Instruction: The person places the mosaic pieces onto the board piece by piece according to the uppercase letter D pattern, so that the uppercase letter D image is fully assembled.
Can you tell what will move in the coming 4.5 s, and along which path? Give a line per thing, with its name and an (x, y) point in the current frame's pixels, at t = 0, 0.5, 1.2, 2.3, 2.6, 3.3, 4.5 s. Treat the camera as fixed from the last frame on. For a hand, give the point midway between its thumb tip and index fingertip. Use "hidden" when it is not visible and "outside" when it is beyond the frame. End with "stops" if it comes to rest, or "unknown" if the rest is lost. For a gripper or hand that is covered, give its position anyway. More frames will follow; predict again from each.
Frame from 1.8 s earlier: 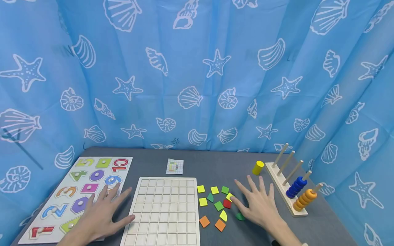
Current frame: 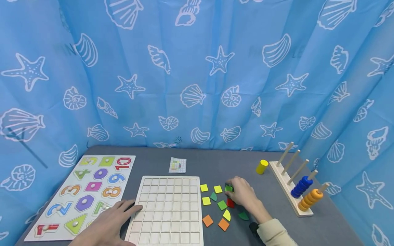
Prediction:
green square tile: (229, 188) (226, 187) (200, 179) (156, 184) (153, 185) stops
right hand: (229, 189) (226, 189) (199, 181) (156, 185) (153, 188) (155, 188) (172, 186)

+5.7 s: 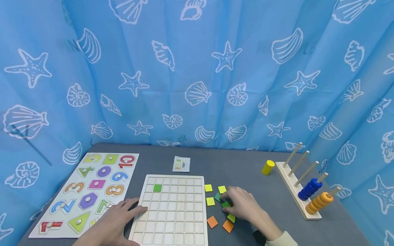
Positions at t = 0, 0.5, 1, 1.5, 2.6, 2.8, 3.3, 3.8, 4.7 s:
green square tile: (226, 204) (226, 204) (225, 206) (225, 207) (200, 194) (192, 191) (175, 188) (167, 187) (165, 187)
right hand: (225, 206) (224, 209) (227, 209) (226, 210) (201, 196) (194, 193) (176, 189) (168, 188) (166, 191)

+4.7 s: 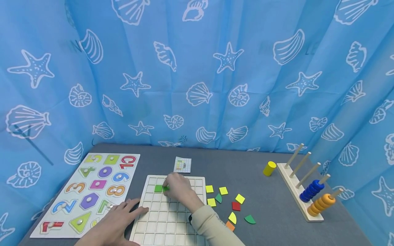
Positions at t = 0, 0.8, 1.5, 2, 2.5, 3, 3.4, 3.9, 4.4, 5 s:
yellow square tile: (209, 189) (209, 189) (209, 189) (209, 188) (209, 189) (209, 189) (210, 190) (209, 187) (198, 184) (181, 187)
right hand: (167, 191) (174, 187) (199, 186) (211, 189) (211, 191) (211, 192) (212, 192) (210, 189) (199, 186) (182, 189)

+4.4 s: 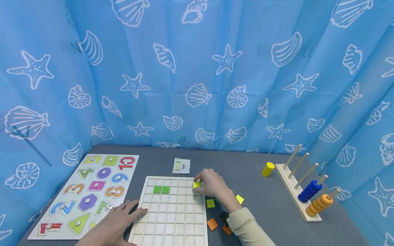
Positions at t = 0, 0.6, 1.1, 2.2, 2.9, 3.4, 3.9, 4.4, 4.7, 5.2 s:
yellow square tile: (197, 184) (180, 188) (174, 190) stops
right hand: (198, 187) (181, 190) (176, 192) (177, 192) (191, 193) (209, 196) (216, 197) stops

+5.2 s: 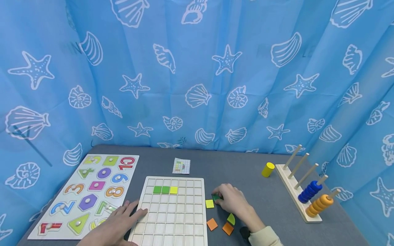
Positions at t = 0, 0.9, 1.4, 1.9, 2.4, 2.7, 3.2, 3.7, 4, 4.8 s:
dark green quarter-circle tile: (216, 197) (202, 194) (190, 196) (183, 196) (181, 197) stops
right hand: (217, 199) (202, 197) (190, 199) (183, 198) (181, 199) (180, 200) (180, 202) (188, 199) (200, 199) (232, 207)

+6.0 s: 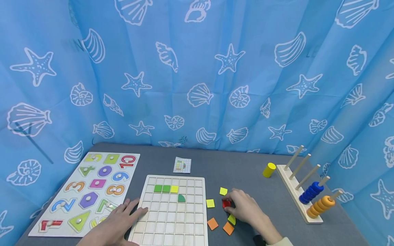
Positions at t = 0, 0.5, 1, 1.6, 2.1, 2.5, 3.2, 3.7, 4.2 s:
red square tile: (226, 204) (219, 202) (203, 202) (185, 204) (181, 206) stops
right hand: (227, 206) (219, 206) (203, 204) (186, 207) (183, 209) (183, 210) (183, 210) (183, 213) (192, 213)

